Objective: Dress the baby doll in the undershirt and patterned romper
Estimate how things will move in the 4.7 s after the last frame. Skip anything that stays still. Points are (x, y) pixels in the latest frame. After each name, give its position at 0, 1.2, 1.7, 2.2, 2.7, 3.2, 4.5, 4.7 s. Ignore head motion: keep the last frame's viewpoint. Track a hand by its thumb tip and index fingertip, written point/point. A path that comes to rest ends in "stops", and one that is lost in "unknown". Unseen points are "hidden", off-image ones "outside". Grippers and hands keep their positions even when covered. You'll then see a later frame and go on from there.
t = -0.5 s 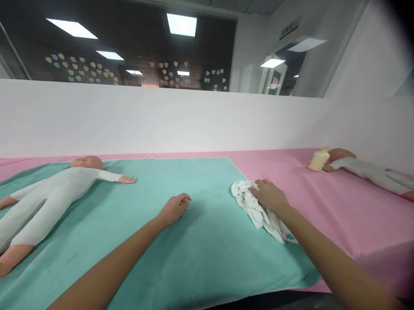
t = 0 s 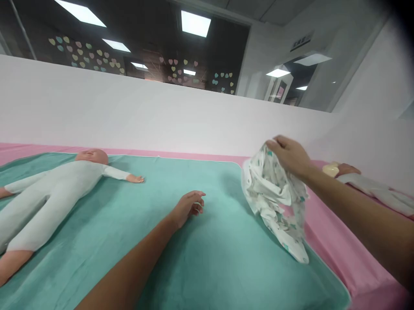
patterned baby shirt: (268, 185) (176, 246) (199, 224) (210, 235) (205, 225) (206, 291) (190, 221) (189, 219)
patterned baby pants: (291, 231) (281, 226) stops
left hand: (201, 193)/(206, 196) (175, 200)/(189, 197) (167, 184)/(170, 176) (169, 187)/(178, 174) (199, 191)/(206, 188) (155, 186)/(151, 194) (177, 206)/(176, 194) (176, 206)/(176, 192)
right hand: (271, 142)/(273, 151) (190, 197)/(193, 203) (225, 229)/(235, 233) (191, 212)/(190, 216) (199, 191)/(211, 188) (254, 206)/(259, 198) (224, 218)/(218, 218) (219, 210)/(218, 212)

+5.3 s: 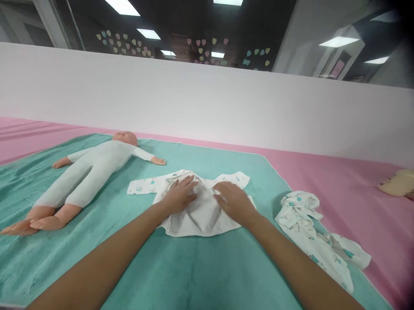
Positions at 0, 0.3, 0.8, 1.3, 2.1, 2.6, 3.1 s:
patterned baby shirt: (202, 207) (201, 206) (198, 206) (194, 198) (193, 195) (204, 202) (199, 201)
left hand: (195, 194)/(199, 184) (193, 190)/(195, 181) (186, 189)/(192, 186) (173, 185)/(181, 182) (220, 236)/(227, 215) (195, 186)/(199, 187) (155, 180)/(150, 182)
right hand: (217, 197)/(212, 191) (216, 192)/(212, 185) (194, 190)/(196, 181) (205, 180)/(211, 169) (251, 180)/(250, 181) (239, 188)/(243, 195) (250, 188)/(254, 194)

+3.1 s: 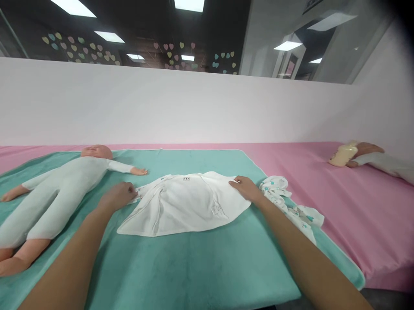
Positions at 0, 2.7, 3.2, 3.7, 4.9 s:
baby doll with white cloth body: (78, 175) (74, 173) (193, 193) (201, 194) (207, 197)
patterned baby shirt: (188, 203) (158, 206) (158, 206) (158, 206) (168, 214)
left hand: (138, 192)/(133, 195) (36, 187)/(65, 188) (180, 209)/(183, 201) unknown
right hand: (232, 181)/(236, 187) (90, 143)/(93, 152) (199, 162)/(196, 166) (209, 172)/(204, 169) (168, 184)/(177, 181)

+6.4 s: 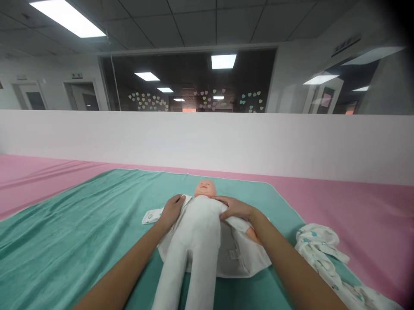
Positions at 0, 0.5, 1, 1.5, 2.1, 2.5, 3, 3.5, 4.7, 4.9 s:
baby doll with white cloth body: (201, 222) (200, 224) (199, 224) (206, 231) (207, 227) (202, 220) (200, 216) (199, 217) hidden hidden
patterned baby shirt: (232, 248) (229, 250) (228, 252) (229, 249) (232, 251) (240, 250) (230, 248) (237, 236) (215, 220) (210, 231)
left hand: (186, 197)/(186, 205) (178, 196)/(182, 199) (186, 206)/(185, 210) (210, 188)/(210, 196) (204, 203)/(207, 198) (249, 227)/(249, 208) (236, 209)/(238, 206) (232, 209)/(233, 208) unknown
right hand: (222, 221)/(211, 199) (217, 217)/(211, 202) (213, 208)/(213, 210) (216, 219)/(212, 214) (231, 220)/(227, 219) (251, 207)/(239, 203) (236, 223)/(242, 225) (261, 200)/(259, 207) (209, 249)/(199, 229) (200, 268)/(184, 254)

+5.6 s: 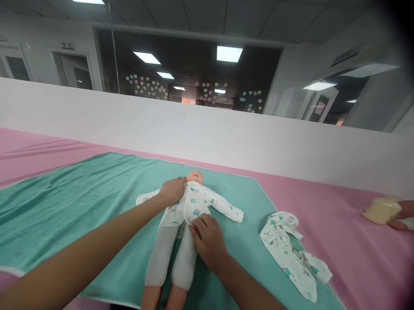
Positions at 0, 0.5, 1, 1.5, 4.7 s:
baby doll with white cloth body: (185, 209) (185, 209) (187, 205) (196, 198) (196, 204)
patterned baby shirt: (190, 205) (185, 206) (186, 205) (196, 196) (196, 203)
left hand: (183, 186)/(184, 185) (179, 190)/(173, 199) (175, 194)/(169, 206) (188, 198)/(192, 195) unknown
right hand: (192, 228)/(191, 229) (194, 218)/(194, 224) (207, 207)/(203, 207) (211, 206)/(215, 194) unknown

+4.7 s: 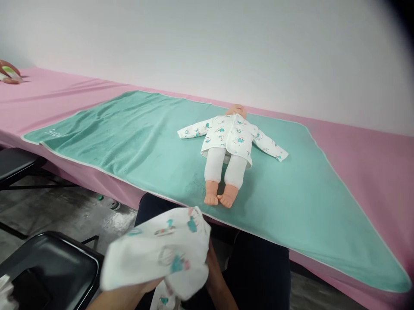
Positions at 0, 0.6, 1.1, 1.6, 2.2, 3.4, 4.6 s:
patterned baby pants: hidden (127, 241) (196, 246) (223, 249) (228, 265) (210, 267) (218, 265)

